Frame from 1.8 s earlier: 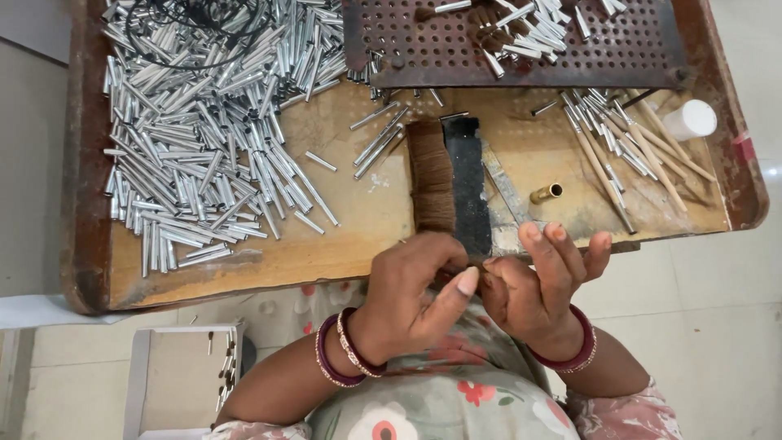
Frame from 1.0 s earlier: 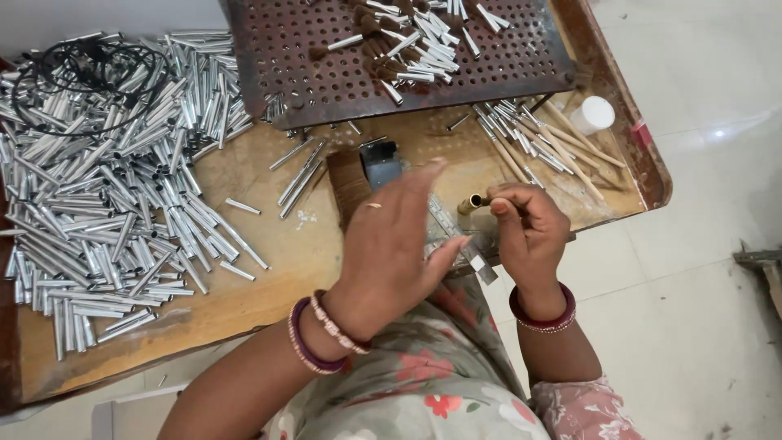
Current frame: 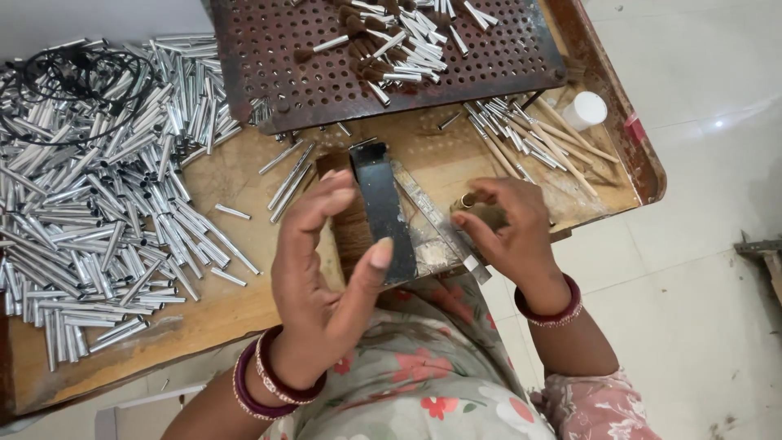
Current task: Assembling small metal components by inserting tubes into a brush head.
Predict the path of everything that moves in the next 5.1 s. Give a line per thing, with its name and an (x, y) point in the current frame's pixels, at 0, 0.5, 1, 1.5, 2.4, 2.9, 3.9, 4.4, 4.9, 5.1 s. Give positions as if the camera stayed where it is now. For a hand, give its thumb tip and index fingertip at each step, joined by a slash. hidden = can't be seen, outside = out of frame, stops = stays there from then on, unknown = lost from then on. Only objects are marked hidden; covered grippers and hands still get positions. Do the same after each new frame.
small tuft of brown bristles: (468, 199) (469, 202) (464, 194) (460, 192) (443, 276) (486, 262) (446, 285) (444, 296) (427, 298) (431, 296)
silver metal ferrule tube: (232, 211) (232, 211) (232, 211) (232, 211) (232, 211) (290, 236) (427, 295) (425, 298) (409, 300) (407, 299)
left hand: (385, 249)/(350, 196) (305, 247)/(299, 245) (306, 247)/(292, 240) (332, 253)/(315, 240) (435, 282)/(437, 290) (247, 192)/(251, 178) (410, 299)/(410, 289) (413, 299)/(406, 289) (390, 299)/(388, 292) (390, 297)/(386, 295)
right hand: (456, 214)/(478, 180) (447, 214)/(460, 199) (444, 212)/(462, 199) (459, 186)/(470, 188) (441, 292)/(449, 262) (501, 265)/(501, 251) (465, 280)/(459, 269) (456, 294)/(453, 282) (423, 352)/(429, 277) (441, 319)/(449, 274)

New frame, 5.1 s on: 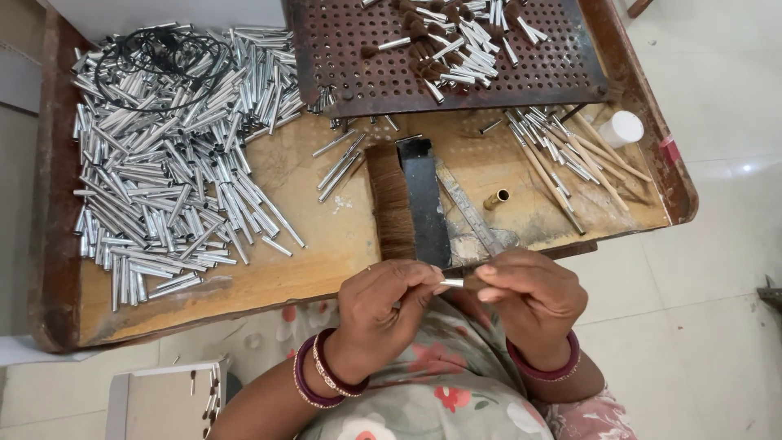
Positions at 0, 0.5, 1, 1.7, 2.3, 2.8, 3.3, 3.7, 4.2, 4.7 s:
small tuft of brown bristles: (472, 284) hidden hidden hidden (390, 247) (356, 236) (437, 286) hidden hidden hidden
silver metal ferrule tube: (451, 282) (455, 285) (418, 257) (435, 273) (368, 237) (377, 243) (456, 292) (454, 303) (453, 294) (524, 287)
thin wooden-handled brush: (551, 188) (551, 188) (560, 177) (525, 306) (448, 271) (490, 229) (537, 179) stops
left hand: (433, 281)/(431, 276) (442, 290)/(439, 277) (413, 264)/(410, 254) (441, 282)/(410, 226) (364, 239)/(369, 228) (381, 245)/(379, 241) (446, 295)/(444, 274) (429, 285)/(435, 291) (455, 300)/(456, 298) (482, 334)/(471, 304)
right hand: (480, 307)/(489, 267) (474, 351)/(476, 258) (546, 183)/(561, 169) (446, 296)/(453, 285) (470, 276)/(469, 263) (491, 245)/(499, 235) (461, 300)/(469, 281) (461, 311)/(469, 296) (451, 305)/(459, 295) (531, 292)/(537, 286)

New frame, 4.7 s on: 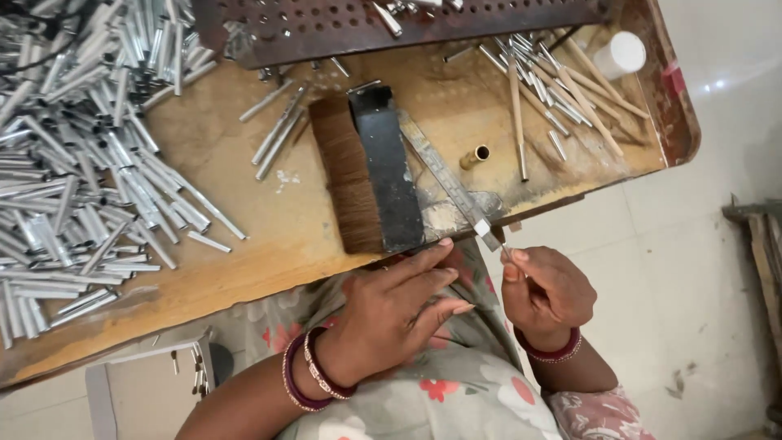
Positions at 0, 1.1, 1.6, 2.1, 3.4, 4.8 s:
silver metal ferrule tube: (507, 254) (451, 281) hidden hidden hidden hidden
small tuft of brown bristles: hidden hidden hidden hidden (370, 250) (512, 165)
left hand: (460, 310)/(447, 277) (451, 288)/(451, 278) (539, 405)/(582, 378) unknown
right hand: (514, 255)/(521, 249) (449, 308)/(450, 282) outside (375, 263)/(373, 200) (379, 243)/(390, 243) (534, 163)/(532, 160)

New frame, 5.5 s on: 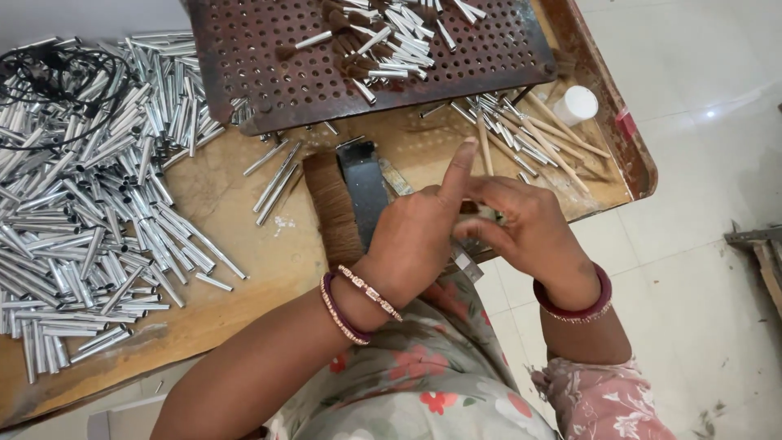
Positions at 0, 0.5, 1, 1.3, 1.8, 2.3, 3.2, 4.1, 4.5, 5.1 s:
small tuft of brown bristles: (464, 208) (456, 210) (459, 198) (455, 197) (451, 200) (453, 259) (449, 277) (477, 255) (440, 273) (430, 300)
silver metal ferrule tube: hidden hidden hidden hidden hidden hidden hidden hidden (373, 281) (407, 304)
left hand: (443, 228)/(464, 141) (351, 265)/(333, 248) (279, 265)/(277, 257) (280, 264)/(265, 255) (317, 280)/(299, 268) (417, 278)/(409, 244) (354, 249)/(351, 237) (127, 125)/(121, 113) (323, 307)/(349, 275) (389, 305)/(385, 291)
right hand: (465, 223)/(465, 196) (440, 235)/(463, 182) (436, 214)/(452, 199) (434, 212)/(453, 197) (448, 208)/(460, 194) (485, 257)/(475, 247) (456, 277)/(462, 267) (487, 253)/(491, 241) (455, 275)/(458, 263) (443, 296)/(433, 290)

